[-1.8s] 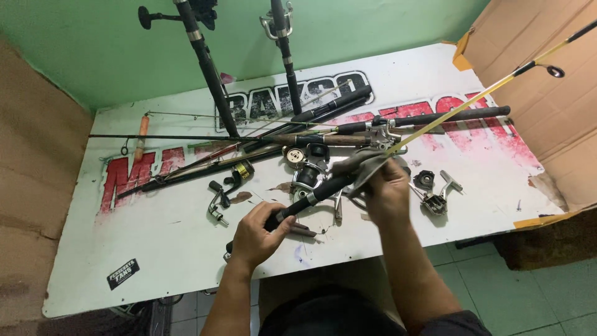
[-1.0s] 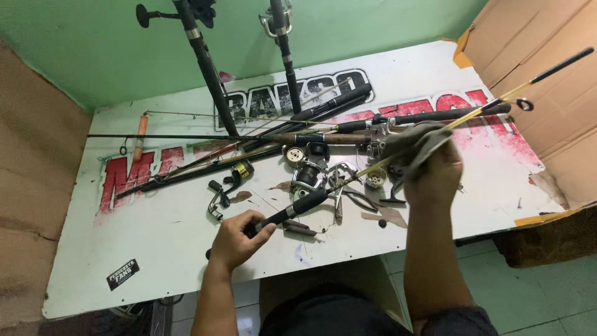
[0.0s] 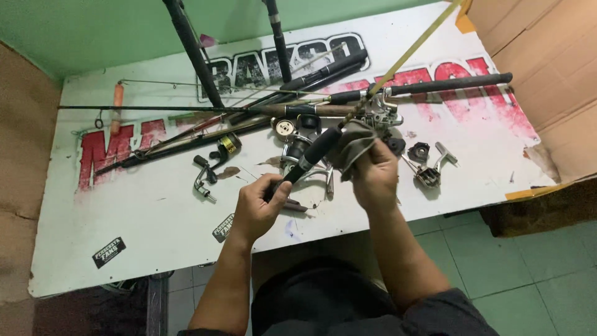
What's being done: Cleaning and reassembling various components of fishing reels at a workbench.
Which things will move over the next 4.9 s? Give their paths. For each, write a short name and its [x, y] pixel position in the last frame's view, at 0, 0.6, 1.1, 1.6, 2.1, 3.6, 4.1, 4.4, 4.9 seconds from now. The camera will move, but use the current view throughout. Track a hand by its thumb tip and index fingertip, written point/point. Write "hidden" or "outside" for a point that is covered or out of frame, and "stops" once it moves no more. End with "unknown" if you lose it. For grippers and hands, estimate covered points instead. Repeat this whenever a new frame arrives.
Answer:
yellow fishing rod with black handle: [334, 134] [343, 128] [338, 119] [351, 85] [350, 78] [360, 103] [361, 103] [358, 98] [376, 102]
grey cleaning cloth: [354, 147] [312, 170] [314, 171] [332, 159] [311, 177] [313, 188] [317, 191] stops
left hand: [291, 183]/[289, 189] [300, 182]/[295, 185] [292, 180]/[303, 194] [290, 185]/[300, 181] [304, 181]/[307, 188] [302, 193]/[299, 212] [302, 194]/[301, 215] [303, 191]/[301, 210] [312, 194]/[307, 205]
right hand: [355, 138]/[349, 139] [314, 162]/[310, 158] [318, 164]/[313, 159] [333, 155]/[328, 157] [305, 170]/[303, 170] [303, 182]/[307, 182] [308, 186]/[307, 180] [307, 185]/[310, 182] [302, 182]/[303, 175]

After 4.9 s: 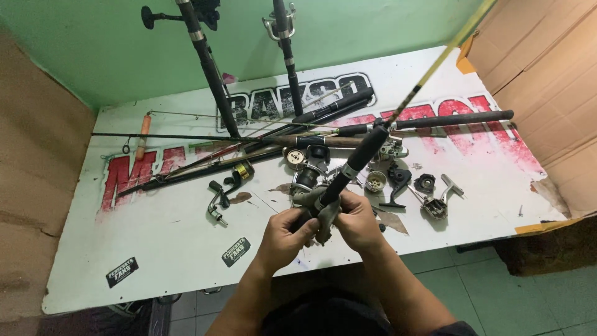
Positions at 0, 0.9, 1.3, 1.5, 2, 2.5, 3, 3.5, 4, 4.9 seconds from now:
yellow fishing rod with black handle: [378, 134] [359, 134] [375, 153] [356, 126] [376, 108] [377, 110] [369, 110] [360, 117] [362, 124] [355, 130]
grey cleaning cloth: [324, 212] [343, 193] [342, 198] [344, 186] [334, 196] [332, 193] [336, 193] [331, 204] [335, 204] [335, 208]
left hand: [318, 219]/[314, 230] [309, 215]/[314, 212] [314, 222]/[318, 219] [304, 209]/[313, 202] [326, 209]/[319, 184] [326, 209]/[319, 181] [316, 208]/[321, 186] [312, 210]/[322, 192] [313, 212]/[320, 191] [305, 206]/[316, 198]
right hand: [309, 207]/[309, 200] [340, 184]/[337, 178] [341, 188]/[342, 190] [339, 179]/[339, 182] [329, 196]/[335, 198] [326, 196]/[329, 197] [331, 194]/[337, 191] [323, 205]/[332, 208] [326, 204]/[334, 204] [324, 205]/[335, 209]

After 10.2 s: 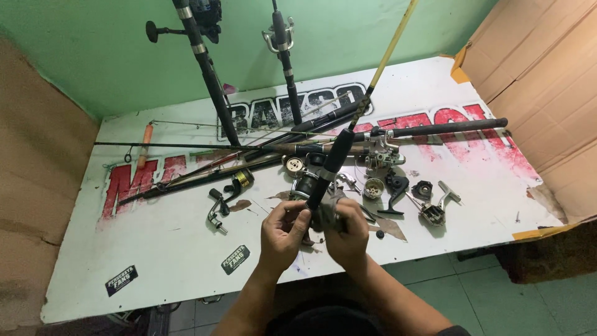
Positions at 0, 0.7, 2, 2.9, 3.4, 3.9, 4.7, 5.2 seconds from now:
yellow fishing rod with black handle: [345, 137] [344, 138] [355, 158] [316, 177] [307, 166] [301, 163] [299, 188] [320, 174]
grey cleaning cloth: [328, 214] [326, 211] [344, 194] [357, 196] [323, 186] [321, 198] [335, 197] [341, 203]
silver spinning reel with dark spool: [304, 187] [304, 187] [304, 187] [304, 187] [304, 187] [296, 189] [317, 174] [314, 184]
left hand: [306, 212]/[309, 207] [307, 212]/[310, 206] [303, 212]/[307, 211] [277, 217]/[267, 207] [271, 208]/[261, 200] [273, 206]/[261, 200] [284, 207]/[274, 192] [321, 225]/[304, 183]
right hand: [321, 210]/[325, 209] [319, 204]/[324, 204] [334, 185]/[338, 187] [360, 196]/[362, 193] [328, 199]/[324, 180] [326, 203]/[319, 192] [333, 194]/[327, 192] [333, 197]/[330, 199]

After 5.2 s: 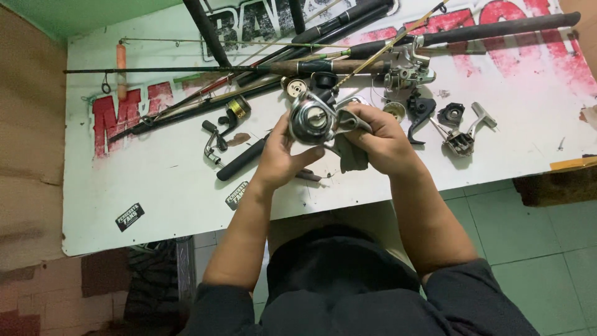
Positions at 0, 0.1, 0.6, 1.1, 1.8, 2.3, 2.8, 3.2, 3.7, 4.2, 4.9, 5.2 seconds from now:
grey cleaning cloth: [351, 140] [350, 138] [362, 110] [323, 154] stops
silver spinning reel with dark spool: [312, 121] [309, 129] [283, 120] [280, 124] [297, 136] [298, 144] [299, 148] [301, 149] [299, 157] [296, 156] [291, 157] [291, 154]
left hand: [328, 156]/[308, 106] [325, 162]/[315, 125] [289, 132]/[283, 118] [279, 134]/[278, 120] [315, 155]/[291, 121] [324, 161]/[298, 122] [314, 162]/[294, 131] [314, 162]/[297, 128] [318, 171]/[303, 131] [316, 169]/[299, 129] [315, 166]/[298, 128] [311, 166]/[291, 129]
right hand: [342, 125]/[338, 128] [343, 121]/[338, 124] [370, 92]/[373, 80] [346, 117]/[335, 104] [322, 127]/[323, 110] [319, 154]/[319, 113] [322, 146]/[320, 129] [326, 144]/[321, 132] [328, 145]/[325, 134] [331, 140]/[325, 128] [327, 139]/[319, 129] [327, 138]/[322, 128]

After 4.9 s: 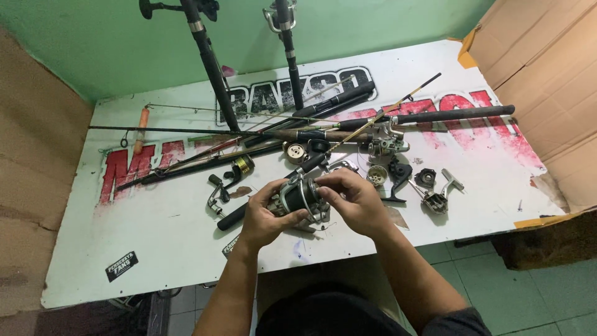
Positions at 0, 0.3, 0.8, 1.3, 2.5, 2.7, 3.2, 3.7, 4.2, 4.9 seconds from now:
left hand: [312, 214]/[298, 183] [309, 214]/[292, 184] [312, 221]/[293, 186] [313, 219]/[296, 185] [311, 216]/[293, 183] [310, 216]/[293, 184] [308, 215]/[287, 179] [303, 204]/[291, 181] [299, 201]/[279, 175] [303, 204]/[283, 179]

